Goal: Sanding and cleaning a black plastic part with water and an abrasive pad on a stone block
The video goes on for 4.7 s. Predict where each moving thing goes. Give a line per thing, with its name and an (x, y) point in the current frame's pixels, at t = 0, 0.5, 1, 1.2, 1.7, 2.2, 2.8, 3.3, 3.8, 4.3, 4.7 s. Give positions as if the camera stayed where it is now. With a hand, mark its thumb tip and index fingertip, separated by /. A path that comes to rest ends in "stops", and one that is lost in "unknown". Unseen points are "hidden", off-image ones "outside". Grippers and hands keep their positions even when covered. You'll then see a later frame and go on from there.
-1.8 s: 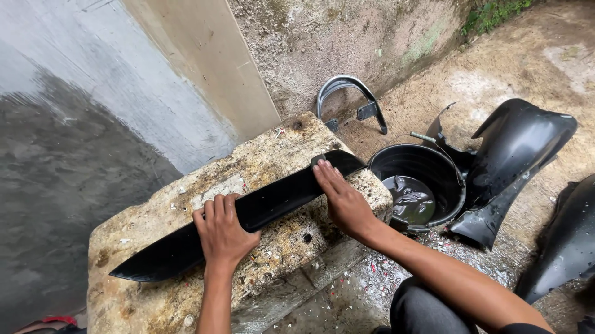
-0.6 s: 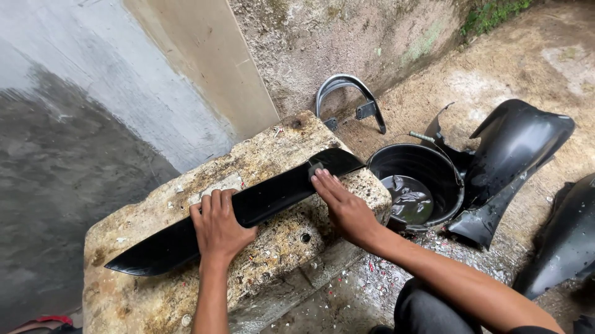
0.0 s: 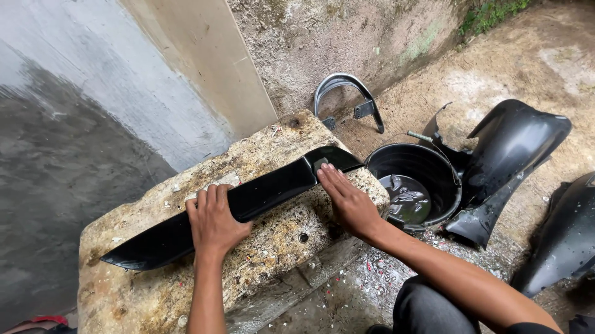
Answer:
small gray abrasive pad: (321, 165) (333, 161) (353, 157) (328, 162) (320, 163) (351, 156) (350, 157) (356, 158) (351, 158) (337, 162) (323, 167)
right hand: (342, 196)/(318, 171) (350, 197)/(332, 164) (365, 189)/(354, 158) (347, 195)/(326, 166) (331, 185)/(315, 168) (359, 173)/(350, 158) (359, 177)/(349, 157) (361, 175)/(355, 160) (355, 174)/(349, 160) (342, 181)/(333, 163) (327, 187)/(316, 170)

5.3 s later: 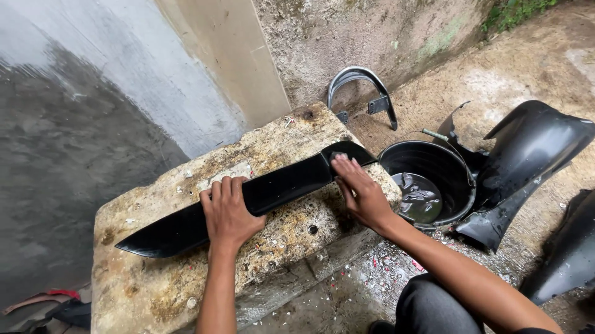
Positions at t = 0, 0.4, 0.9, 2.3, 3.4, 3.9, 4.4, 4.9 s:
long black plastic panel: (253, 196) (259, 193) (265, 195) (272, 204) (275, 211) (282, 205) (277, 210) (279, 202)
small gray abrasive pad: (337, 157) (344, 146) (299, 182) (312, 178) (266, 241) (278, 223) (335, 168) (308, 191)
left hand: (259, 211)/(244, 183) (275, 201)/(251, 176) (291, 192)/(268, 174) (256, 238)/(222, 220) (239, 237)/(228, 233) (232, 237)/(227, 231) (233, 231)/(227, 232) (242, 231)/(218, 238)
right hand: (340, 177)/(332, 158) (348, 166)/(340, 148) (313, 197)/(296, 189) (321, 190)/(305, 182) (275, 265)/(260, 252) (283, 234)/(270, 222) (337, 184)/(330, 171) (315, 204)/(303, 194)

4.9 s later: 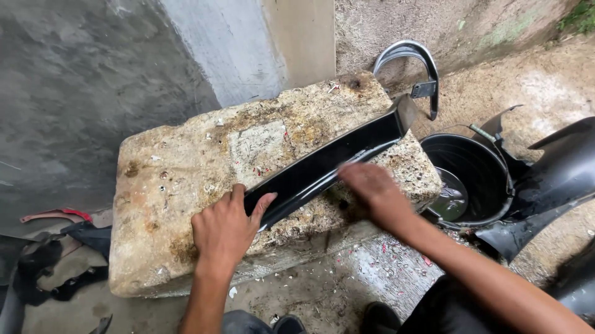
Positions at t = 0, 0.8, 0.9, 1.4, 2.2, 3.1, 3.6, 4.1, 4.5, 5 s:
small gray abrasive pad: (342, 169) (381, 146) (351, 164) (384, 147) (331, 180) (367, 152) (374, 148) (342, 167) (315, 183) (344, 162)
right hand: (347, 184)/(336, 171) (380, 165)/(373, 148) (355, 165)/(338, 172) (389, 170)/(380, 149) (349, 196)/(327, 182) (375, 167)/(362, 156) (384, 162)/(373, 148) (356, 180)/(338, 169) (327, 199)/(307, 191) (359, 176)/(339, 167)

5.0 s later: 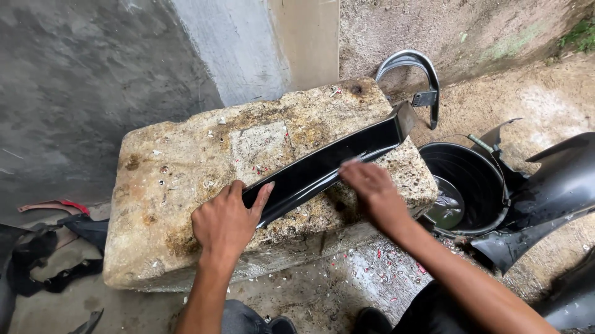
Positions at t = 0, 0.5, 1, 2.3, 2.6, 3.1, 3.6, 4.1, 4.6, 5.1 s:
small gray abrasive pad: (346, 166) (376, 150) (362, 156) (377, 146) (324, 175) (313, 182) (327, 174) (366, 156) (387, 143) (392, 142)
right hand: (360, 182)/(340, 171) (385, 169)/(373, 154) (368, 180)/(355, 160) (375, 167)/(369, 150) (344, 204)/(319, 181) (325, 207)/(306, 191) (332, 196)/(319, 180) (374, 185)/(360, 159) (391, 168)/(380, 147) (400, 163)/(388, 146)

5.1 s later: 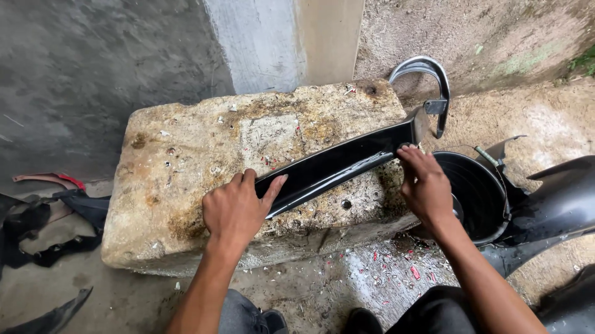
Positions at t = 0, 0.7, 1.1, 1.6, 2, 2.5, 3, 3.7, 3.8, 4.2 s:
small gray abrasive pad: (403, 148) (390, 156) (379, 156) (358, 164) (350, 171) (381, 163) (393, 153) (396, 156) (332, 188) (360, 169)
right hand: (409, 169)/(398, 151) (394, 183)/(382, 160) (390, 177)/(375, 159) (375, 188)/(357, 169) (362, 199)/(343, 176) (388, 187)/(373, 168) (405, 175)/(393, 156) (402, 176)/(390, 157) (343, 209)/(326, 189) (366, 191)/(354, 171)

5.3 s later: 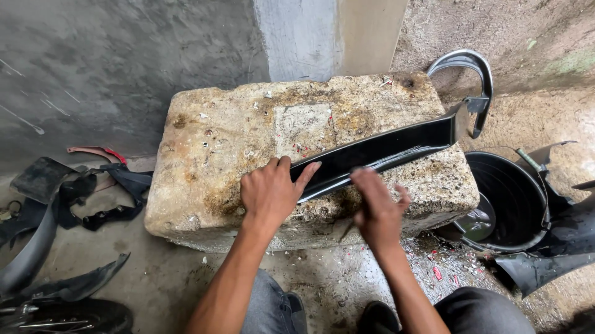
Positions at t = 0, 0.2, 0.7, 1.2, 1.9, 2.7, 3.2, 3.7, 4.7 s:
small gray abrasive pad: (358, 173) (369, 167) (375, 164) (366, 166) (382, 162) (330, 182) (381, 169) (377, 170) (345, 183)
right hand: (368, 195)/(352, 171) (375, 192)/(362, 167) (377, 193)/(369, 165) (371, 193)/(359, 167) (386, 189)/(374, 163) (340, 206)/(320, 186) (380, 184)/(372, 172) (372, 187)/(375, 169) (346, 190)/(337, 184)

